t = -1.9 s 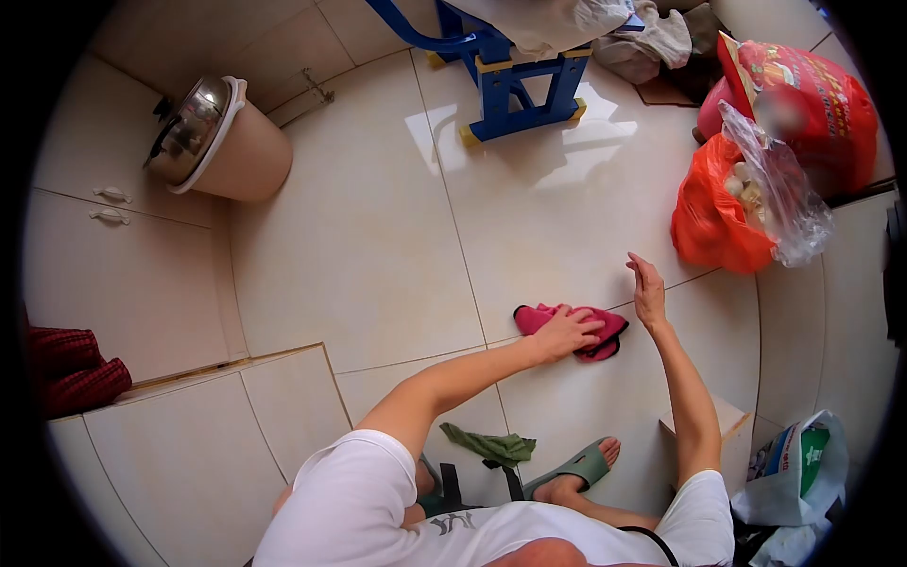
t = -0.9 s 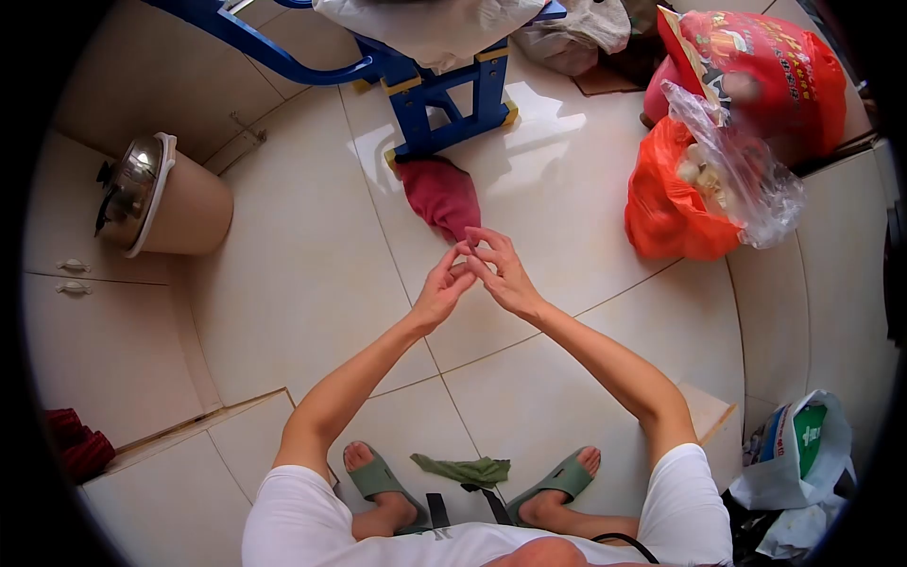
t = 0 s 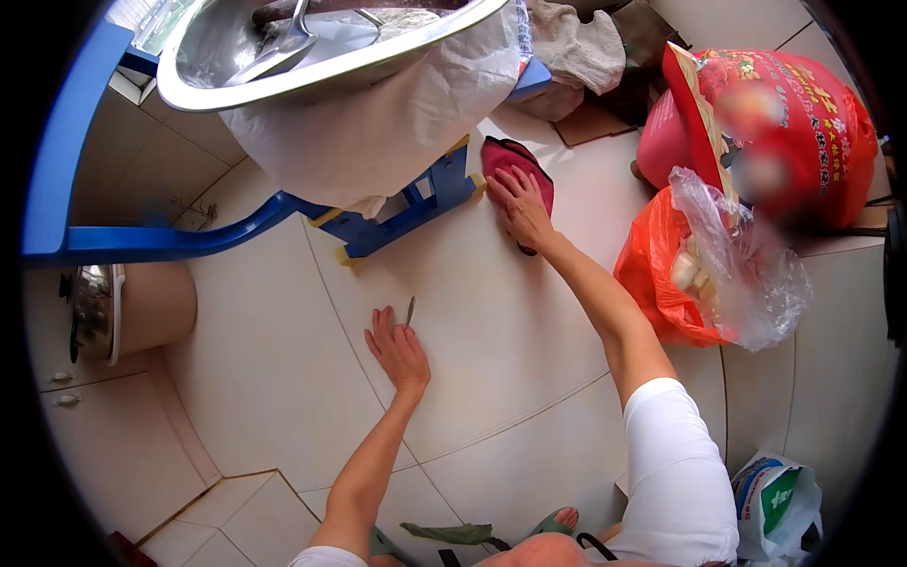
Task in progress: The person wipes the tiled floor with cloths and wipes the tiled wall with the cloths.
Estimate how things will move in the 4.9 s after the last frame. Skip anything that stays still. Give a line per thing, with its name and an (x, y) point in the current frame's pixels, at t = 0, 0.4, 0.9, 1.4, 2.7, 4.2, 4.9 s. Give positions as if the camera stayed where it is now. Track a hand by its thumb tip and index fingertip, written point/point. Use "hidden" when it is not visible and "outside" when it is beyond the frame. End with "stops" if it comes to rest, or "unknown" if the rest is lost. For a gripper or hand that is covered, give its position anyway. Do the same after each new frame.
pink cloth with black trim: (522, 181) (510, 157) (609, 166) (610, 213) (608, 215) (494, 387) (597, 187)
right hand: (502, 206)/(491, 178) (482, 158)/(468, 133) (589, 157)/(607, 146) (615, 194)/(624, 196) (602, 192)/(633, 177) (521, 398)/(498, 393) (576, 210)/(587, 179)

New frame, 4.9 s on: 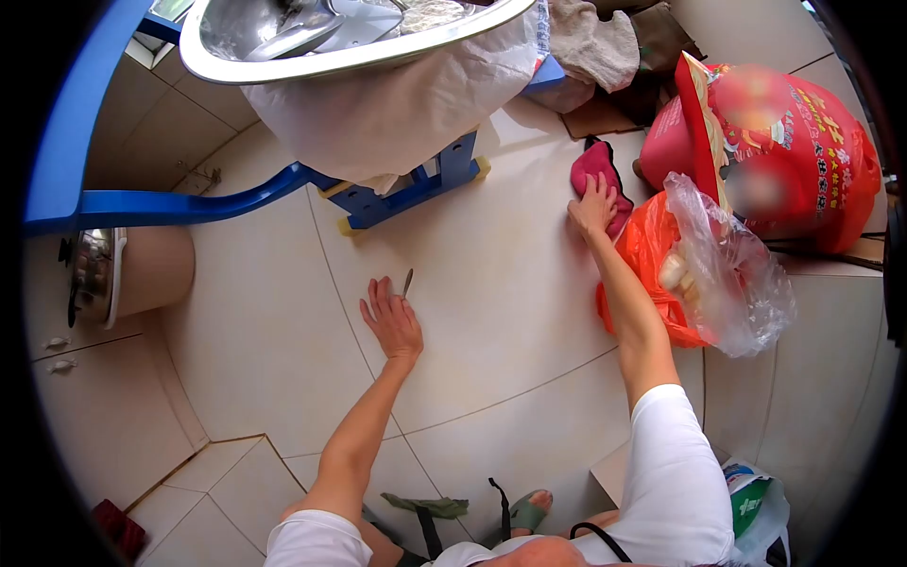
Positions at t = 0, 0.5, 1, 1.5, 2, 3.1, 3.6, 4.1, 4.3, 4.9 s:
pink cloth with black trim: (598, 181) (506, 322) (470, 507) (577, 329) (440, 515) (542, 482) stops
green cloth: (427, 505) (427, 505) (427, 505) (427, 505) (427, 505) (437, 509) (436, 464) (451, 423) (453, 423) (457, 416)
thin metal tool: (407, 283) (406, 286) (332, 324) (328, 348) (332, 348) (462, 463) (482, 452) (466, 435) (461, 431) hidden
left hand: (404, 303)/(403, 302) (403, 303)/(403, 301) (327, 345)/(331, 340) (324, 364)/(326, 364) (326, 362)/(326, 361) (442, 512)/(440, 503) (441, 464)/(440, 458) (441, 435)/(454, 430) (442, 437)/(456, 431) (436, 455)/(456, 442)
right hand: (575, 201)/(589, 172) (512, 340)/(494, 327) (478, 494)/(442, 478) (575, 353)/(566, 326) (464, 513)/(442, 507) (465, 463)/(462, 472) (482, 455)/(475, 457) (465, 438)/(454, 441) (460, 431)/(449, 434) (454, 421)/(440, 416)

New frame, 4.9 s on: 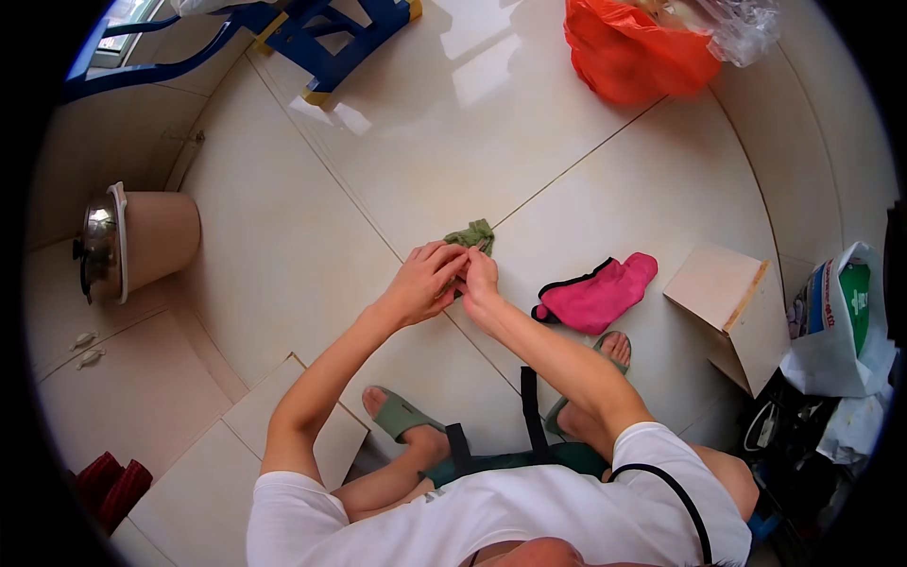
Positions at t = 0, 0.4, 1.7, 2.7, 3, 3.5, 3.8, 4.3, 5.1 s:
green cloth: (472, 240) (472, 235) (480, 218) (539, 159) (534, 168) (478, 220) (513, 181) (522, 185) (539, 184)
left hand: (453, 285)/(470, 257) (452, 276)/(467, 248) (488, 251)/(495, 234) (570, 189)/(560, 181) (556, 206)/(544, 201) (491, 254)/(503, 227) (531, 212)/(535, 198) (530, 194)/(537, 188) (545, 192)/(558, 178)
right hand: (473, 249)/(454, 249) (474, 241)/(456, 248) (498, 225)/(487, 234) (568, 165)/(560, 166) (557, 177)/(553, 179) (506, 222)/(492, 231) (541, 186)/(528, 192) (622, 210)/(609, 220) (596, 296)/(580, 299)

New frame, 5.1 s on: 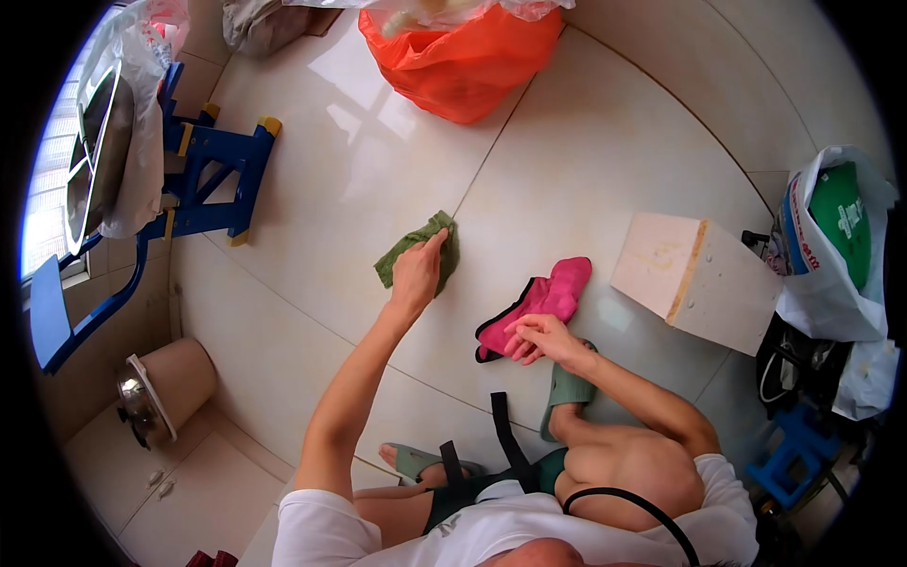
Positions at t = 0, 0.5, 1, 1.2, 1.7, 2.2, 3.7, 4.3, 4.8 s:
green cloth: (419, 251) (430, 235) (422, 245) (435, 231) (454, 201) (449, 206) (447, 207) (443, 206) (409, 255)
small wooden stool: (694, 276) (694, 276) (694, 276) (694, 276) (694, 276) (690, 279) (697, 372) (691, 367) (681, 334)
left hand: (435, 250)/(443, 230) (445, 229)/(454, 213) (439, 241)/(447, 230) (451, 213)/(458, 201) (472, 182)/(477, 173) (467, 188)/(473, 180) (464, 183)/(470, 178) (465, 185)/(472, 178) (439, 261)/(442, 251)
right hand: (518, 328)/(507, 333) (523, 327)/(513, 332) (515, 327)/(505, 332) (515, 321)/(505, 327) (537, 322)/(542, 307) (662, 289)/(678, 290) (712, 341)/(716, 339) (719, 334)/(715, 354) (701, 338)/(708, 354)

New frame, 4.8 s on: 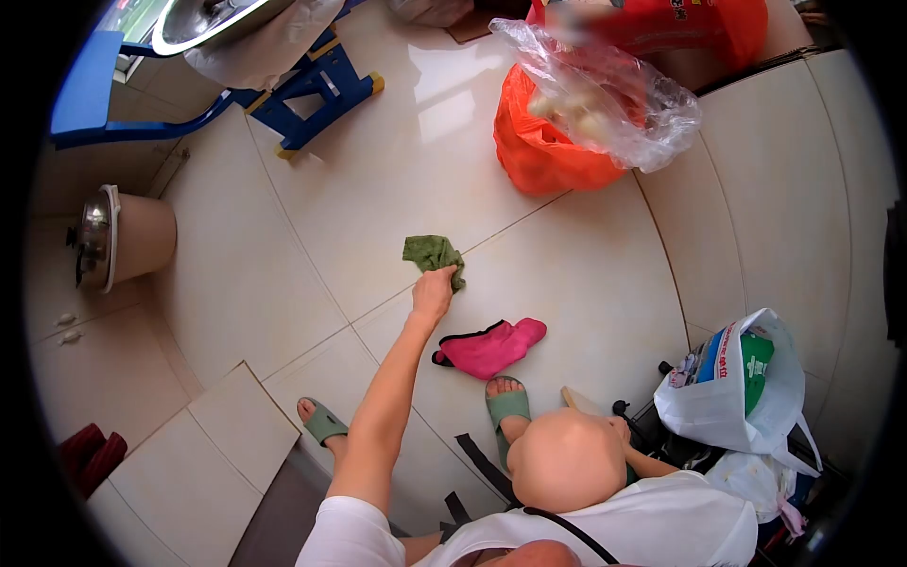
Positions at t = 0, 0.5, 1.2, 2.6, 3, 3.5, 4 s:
green cloth: (434, 258) (424, 267) (425, 270) (493, 227) (504, 237) (512, 238) (519, 238)
thin metal tool: hidden hidden (475, 256) (512, 230) hidden hidden hidden
small wooden stool: (588, 408) hidden hidden (530, 460) stops
left hand: (451, 274)/(455, 268) (440, 288)/(441, 275) (482, 265)/(482, 262) (498, 248)/(498, 223) (512, 257)/(508, 229) (511, 263)/(509, 235) (523, 278)/(512, 250)
right hand: (602, 417)/(602, 431) (544, 406)/(535, 412) (489, 280)/(481, 246) (520, 239)/(514, 227) (531, 243)/(525, 228) (532, 224)/(533, 224) (527, 218)/(530, 221)

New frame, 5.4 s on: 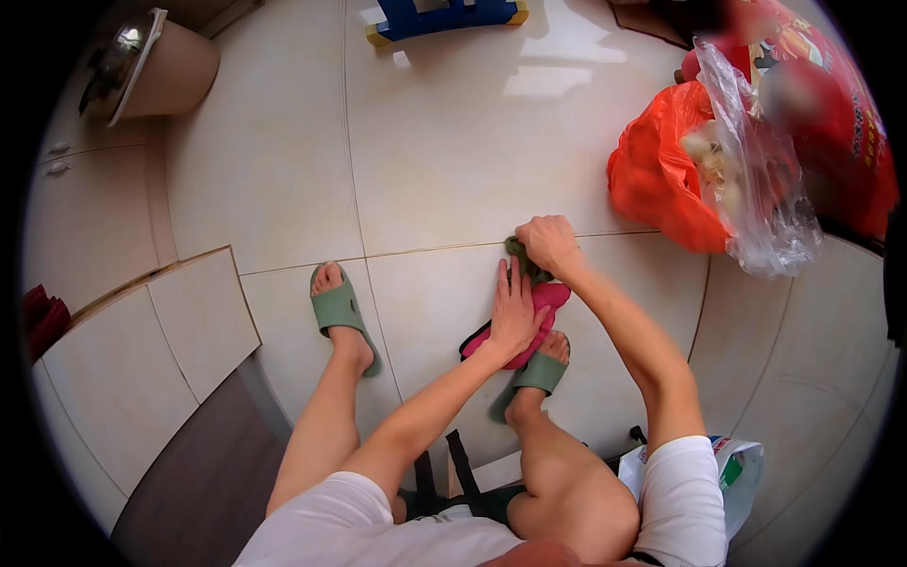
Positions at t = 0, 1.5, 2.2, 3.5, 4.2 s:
green cloth: (526, 257) (505, 245) (459, 244) (612, 265) (612, 265)
left hand: (546, 307)/(524, 271) (523, 301)/(490, 264) (484, 290)/(463, 267) (598, 283)/(618, 261) (599, 288)/(614, 258)
right hand: (533, 237)/(535, 242) (480, 249)/(481, 253) (417, 254)/(417, 259) (633, 283)/(632, 265) (626, 281)/(625, 264)

